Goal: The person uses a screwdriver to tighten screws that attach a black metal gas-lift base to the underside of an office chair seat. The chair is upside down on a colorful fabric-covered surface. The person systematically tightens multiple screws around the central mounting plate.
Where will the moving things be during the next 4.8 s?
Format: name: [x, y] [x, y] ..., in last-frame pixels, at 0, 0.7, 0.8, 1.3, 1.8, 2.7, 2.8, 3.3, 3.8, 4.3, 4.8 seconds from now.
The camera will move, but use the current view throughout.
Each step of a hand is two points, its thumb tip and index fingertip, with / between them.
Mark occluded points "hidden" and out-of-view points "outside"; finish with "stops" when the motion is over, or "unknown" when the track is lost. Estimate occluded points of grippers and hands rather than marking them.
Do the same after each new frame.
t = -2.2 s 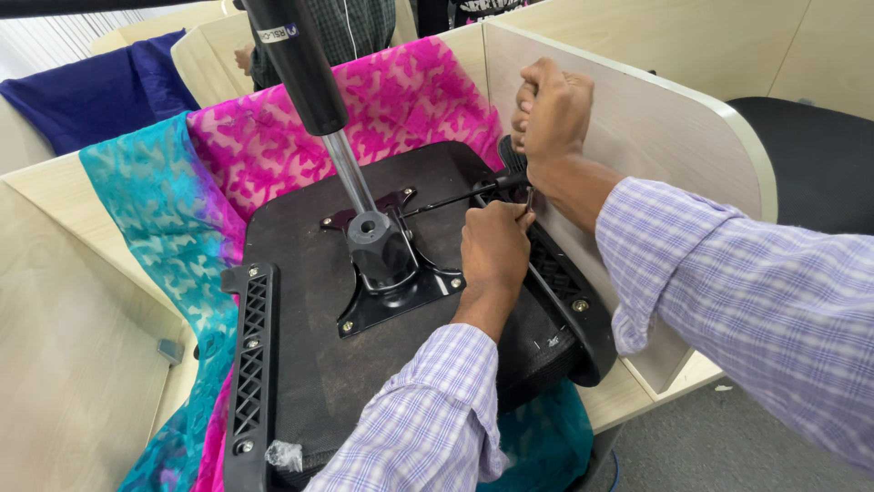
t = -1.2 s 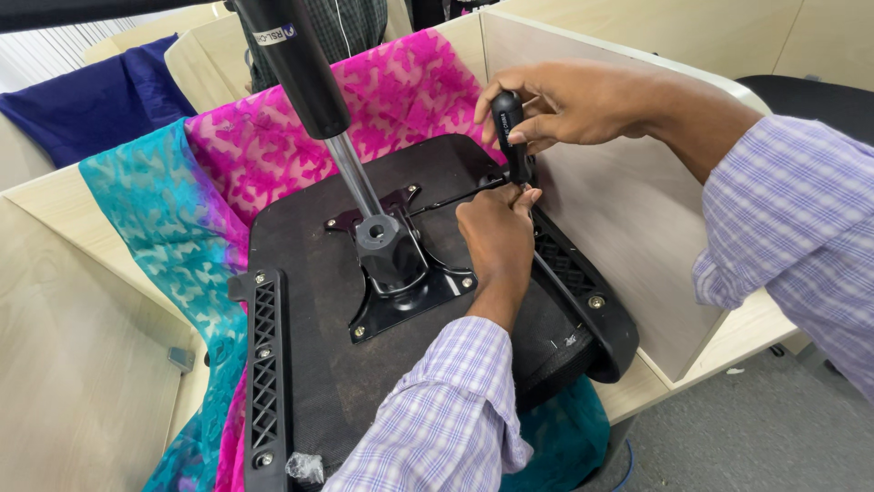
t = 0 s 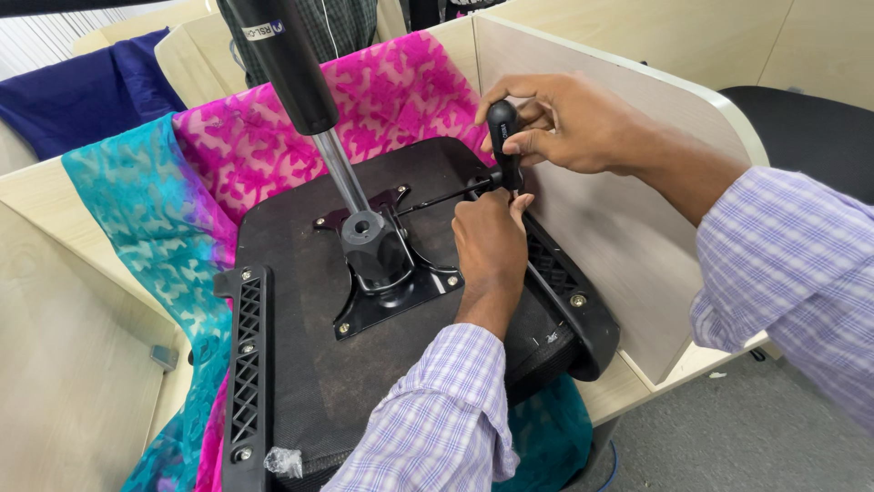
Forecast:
black-handled screwdriver: [508, 156] [512, 148] [509, 141] [516, 139] [512, 148] [527, 157] [522, 160] [511, 169] [546, 171] [534, 169] [538, 163]
left hand: [530, 192]/[514, 205] [525, 191]/[519, 196] [522, 192]/[519, 192] [524, 197]/[524, 197] [523, 203]/[522, 197] [568, 268]/[489, 235] [566, 267]/[489, 233] [568, 269]/[487, 236] [571, 261]/[489, 229] stops
right hand: [513, 145]/[479, 108] [513, 132]/[492, 100] [513, 133]/[488, 99] [527, 142]/[504, 127] [532, 169]/[508, 163] [539, 179]/[527, 156] [542, 174]/[523, 156] [533, 188]/[517, 169] [564, 193]/[564, 175] [556, 179]/[527, 173] [562, 170]/[536, 167]

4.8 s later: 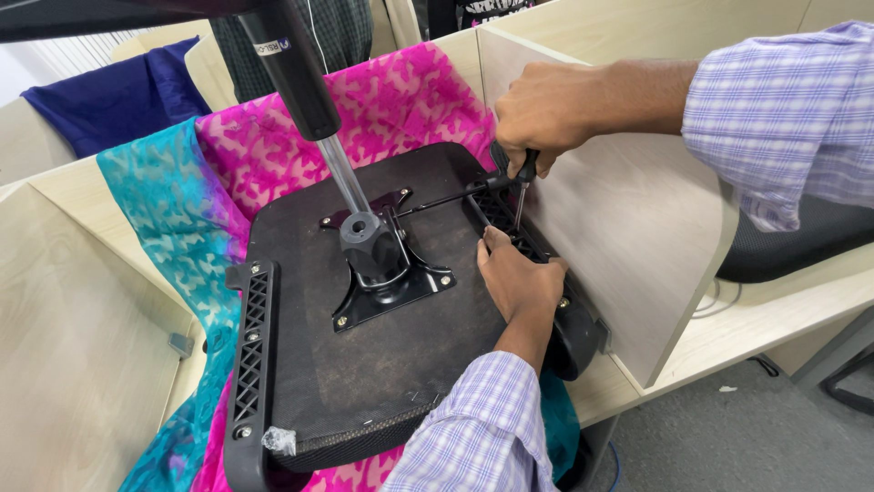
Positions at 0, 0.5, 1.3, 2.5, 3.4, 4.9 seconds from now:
black-handled screwdriver: [527, 168] [520, 173] [517, 171] [518, 171] [525, 174] [514, 128]
right hand: [548, 175]/[525, 172] [531, 184]/[521, 174] [530, 183]/[516, 173] [535, 189]/[527, 169] [545, 187]/[532, 176] [522, 149]/[524, 138]

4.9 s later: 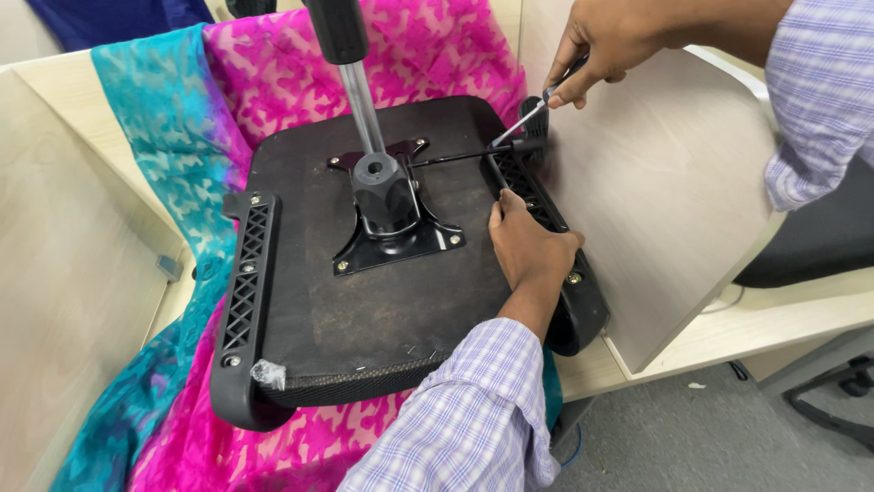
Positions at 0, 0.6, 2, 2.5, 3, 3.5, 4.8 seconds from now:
black-handled screwdriver: [553, 90] [324, 190] [275, 188] [230, 191] [185, 191] [239, 190] [212, 176]
left hand: [581, 238]/[501, 194] [329, 271]/[323, 260] [266, 258]/[241, 240] [251, 251]/[245, 241] [259, 254]/[244, 235] [253, 247]/[225, 227] [242, 217]/[237, 213]
right hand: [559, 114]/[561, 104] [332, 201]/[333, 185] [281, 220]/[292, 196] [237, 212]/[221, 195] [102, 110]/[154, 149] [201, 92]/[210, 129] [153, 102]/[198, 133]

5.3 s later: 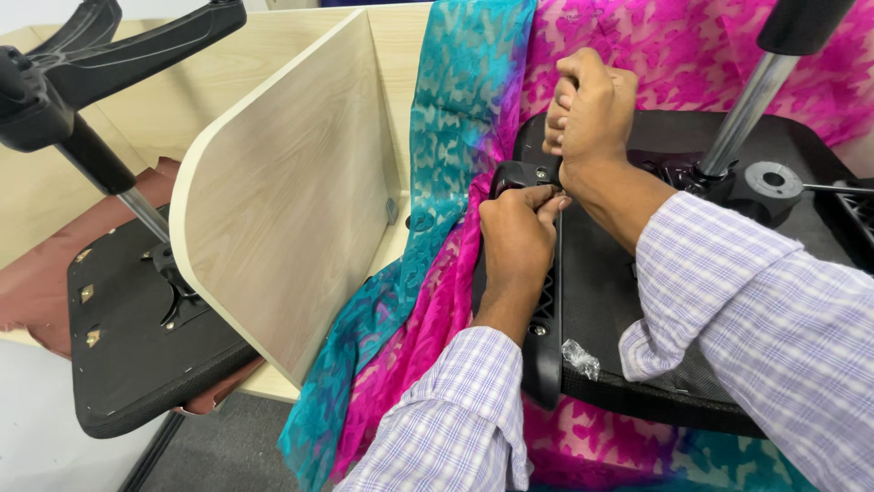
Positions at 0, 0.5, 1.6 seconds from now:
black-handled screwdriver: [564, 153] [574, 153] [640, 239]
left hand: [565, 193]/[557, 184] [548, 214]/[543, 206] [378, 342]/[384, 330]
right hand: [568, 59]/[582, 105] [589, 59]/[597, 99] [673, 239]/[694, 207]

